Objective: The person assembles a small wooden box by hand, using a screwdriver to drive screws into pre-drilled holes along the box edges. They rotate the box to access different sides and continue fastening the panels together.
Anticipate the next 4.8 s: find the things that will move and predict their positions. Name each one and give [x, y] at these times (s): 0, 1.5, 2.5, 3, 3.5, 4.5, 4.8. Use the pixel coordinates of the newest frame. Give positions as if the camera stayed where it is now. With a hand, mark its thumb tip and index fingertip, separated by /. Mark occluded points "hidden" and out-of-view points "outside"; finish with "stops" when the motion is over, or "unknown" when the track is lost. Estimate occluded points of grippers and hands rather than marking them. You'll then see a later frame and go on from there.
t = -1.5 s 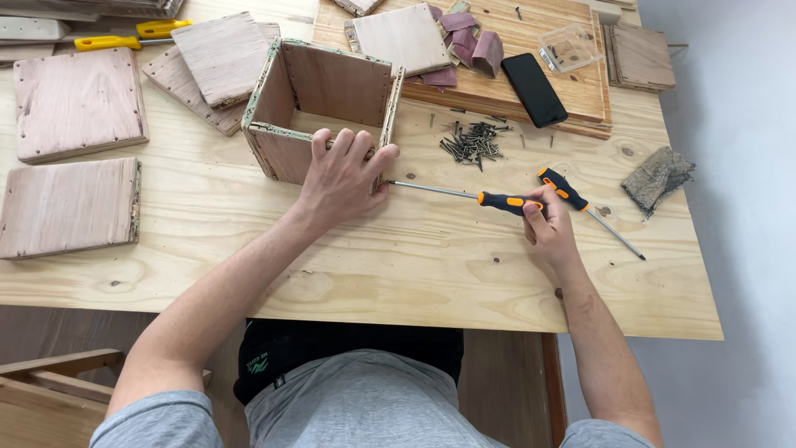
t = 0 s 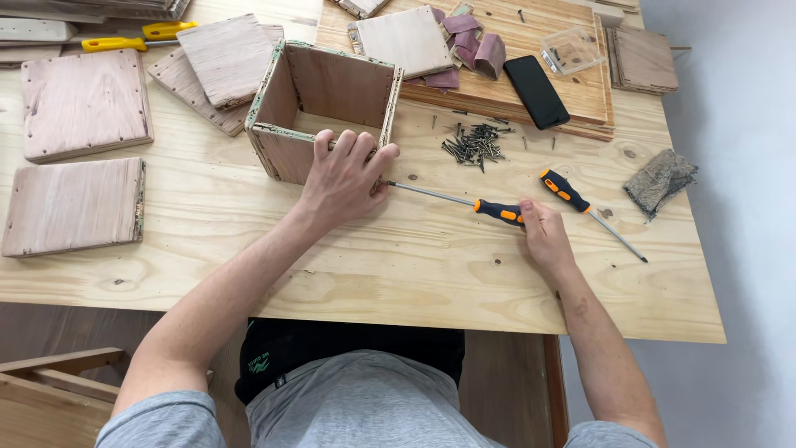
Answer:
left hand: [377, 183]/[389, 150] [377, 186]/[388, 148] [380, 186]/[388, 148] [379, 186]/[388, 148] [379, 165]/[378, 140] [380, 163]/[393, 130] [381, 164]/[393, 130]
right hand: [528, 198]/[515, 221] [528, 206]/[532, 191] [516, 199]/[506, 217] [523, 199]/[515, 197] [523, 206]/[520, 196] [518, 208]/[511, 192] [524, 202]/[508, 195]

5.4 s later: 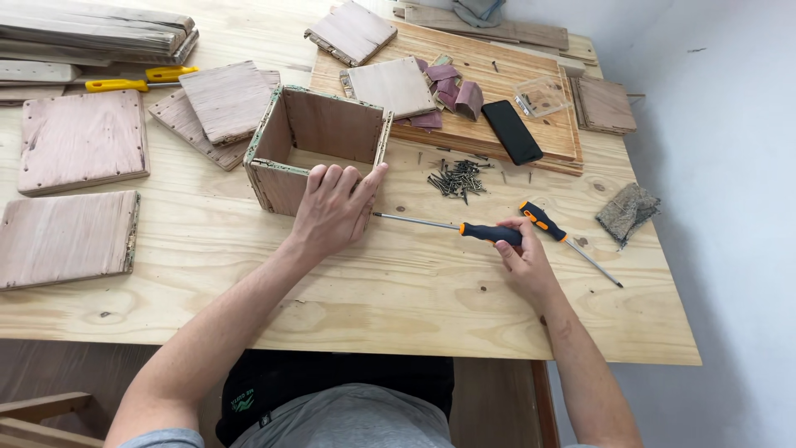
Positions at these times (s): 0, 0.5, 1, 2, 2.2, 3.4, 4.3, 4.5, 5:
right hand: [501, 239]/[501, 221] [499, 234]/[499, 221] [496, 237]/[494, 228] [498, 231]/[488, 239] [494, 242]/[500, 230] [495, 238]/[490, 230] [488, 244]/[492, 231] [488, 244]/[476, 243] [484, 247]/[483, 233]

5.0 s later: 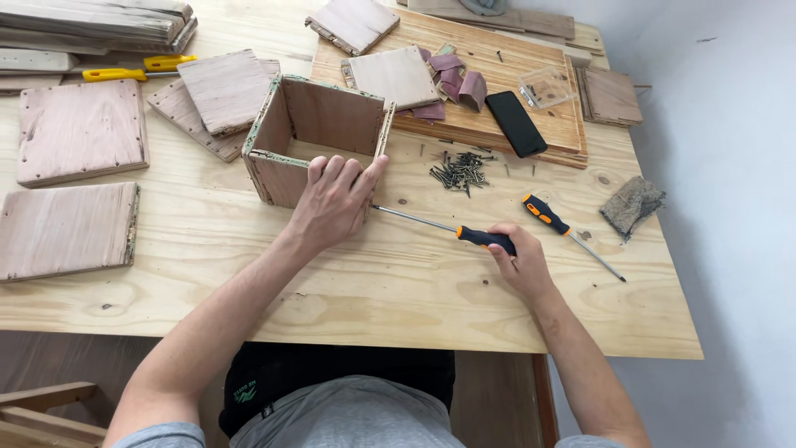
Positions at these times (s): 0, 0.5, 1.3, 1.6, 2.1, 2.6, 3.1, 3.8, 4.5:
black and orange screwdriver: [459, 231] [461, 229] [459, 232] [457, 233] [460, 230] [462, 233] [488, 226] [502, 232] [502, 232]
small dark screw: hidden hidden hidden hidden hidden hidden hidden [537, 164] [396, 184]
left hand: [370, 189]/[383, 156] [370, 189]/[383, 157] [371, 188]/[384, 154] [369, 189]/[383, 156] [368, 188]/[385, 155] [369, 185]/[385, 154] [369, 189]/[381, 159] [373, 188]/[377, 151] [367, 191]/[360, 169]
right hand: [488, 240]/[487, 225] [485, 242]/[489, 227] [490, 232]/[479, 231] [484, 234]/[478, 231] [479, 238]/[478, 228] [481, 234]/[470, 236] [495, 236]/[500, 227] [539, 169]/[534, 167] [404, 190]/[405, 187]

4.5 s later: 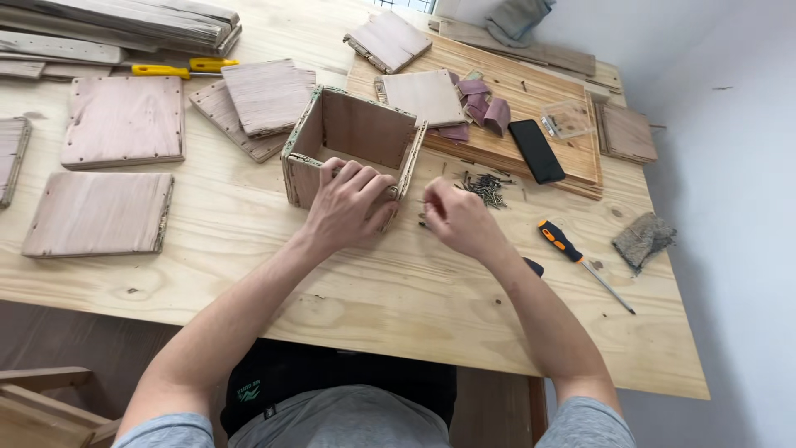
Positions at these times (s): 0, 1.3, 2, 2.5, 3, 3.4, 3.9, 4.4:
black and orange screwdriver: [530, 265] [500, 246] [511, 238] [503, 227] [501, 219] [497, 222] stops
small dark screw: [422, 202] hidden [413, 202] [406, 202] [405, 192] [400, 196] stops
left hand: [395, 206]/[390, 184] [408, 202]/[412, 198] [404, 204]/[409, 200] [402, 205]/[392, 186] stops
right hand: [430, 208]/[430, 204] [516, 258]/[514, 245] [522, 247]/[519, 235] [534, 230]/[533, 216] [535, 231]/[537, 212] [531, 234]/[531, 217] [533, 230]/[518, 241] [532, 233]/[527, 228]

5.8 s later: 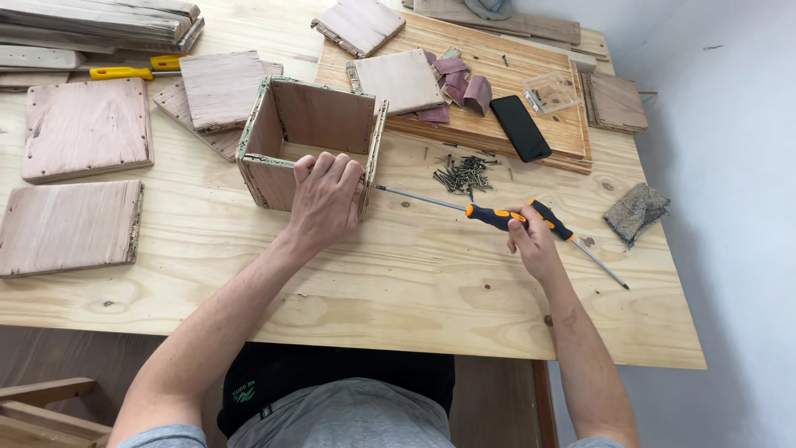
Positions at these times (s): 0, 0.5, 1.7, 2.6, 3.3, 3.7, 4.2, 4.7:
right hand: [515, 216]/[502, 223] [531, 218]/[522, 202] [509, 220]/[507, 207] [508, 218]/[497, 230] [511, 221]/[509, 208] [512, 213]/[501, 213] [499, 218]/[491, 223] [506, 219]/[506, 207]

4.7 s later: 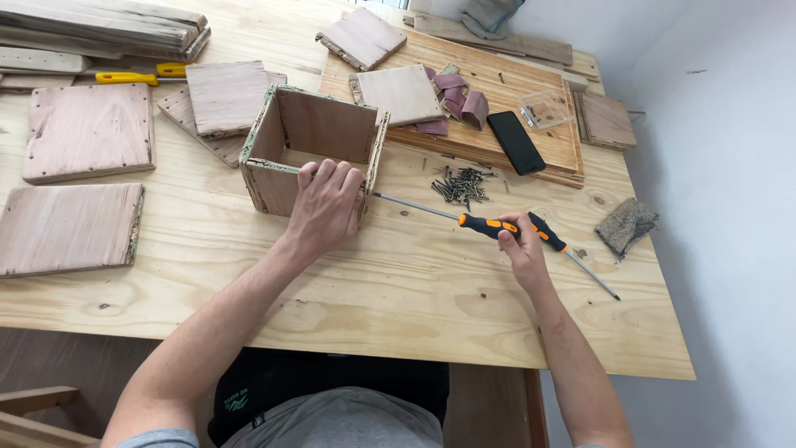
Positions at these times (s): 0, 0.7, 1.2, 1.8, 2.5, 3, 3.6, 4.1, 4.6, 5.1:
black and orange screwdriver: [461, 219] [464, 218] [461, 218] [461, 219] [465, 265] [465, 265] [465, 265] [465, 265] [465, 265] [433, 260]
small dark screw: hidden hidden hidden hidden [509, 185] [505, 183] [404, 232] [372, 218] stops
left hand: [359, 193]/[358, 184] [360, 192]/[360, 184] [359, 192]/[359, 184] [359, 195]/[358, 185] [360, 192]/[357, 183] [360, 191]/[356, 184] [358, 191]/[348, 182] [357, 191]/[350, 182] [359, 191]/[350, 182] [366, 208]/[376, 182]
right hand: [502, 229]/[502, 217] [508, 229]/[503, 215] [503, 229]/[496, 221] [510, 224]/[493, 222] [511, 219]/[509, 215] [506, 193]/[505, 181] [411, 240]/[405, 230] [374, 222]/[371, 219] [370, 227]/[369, 231] [432, 260]/[440, 224]

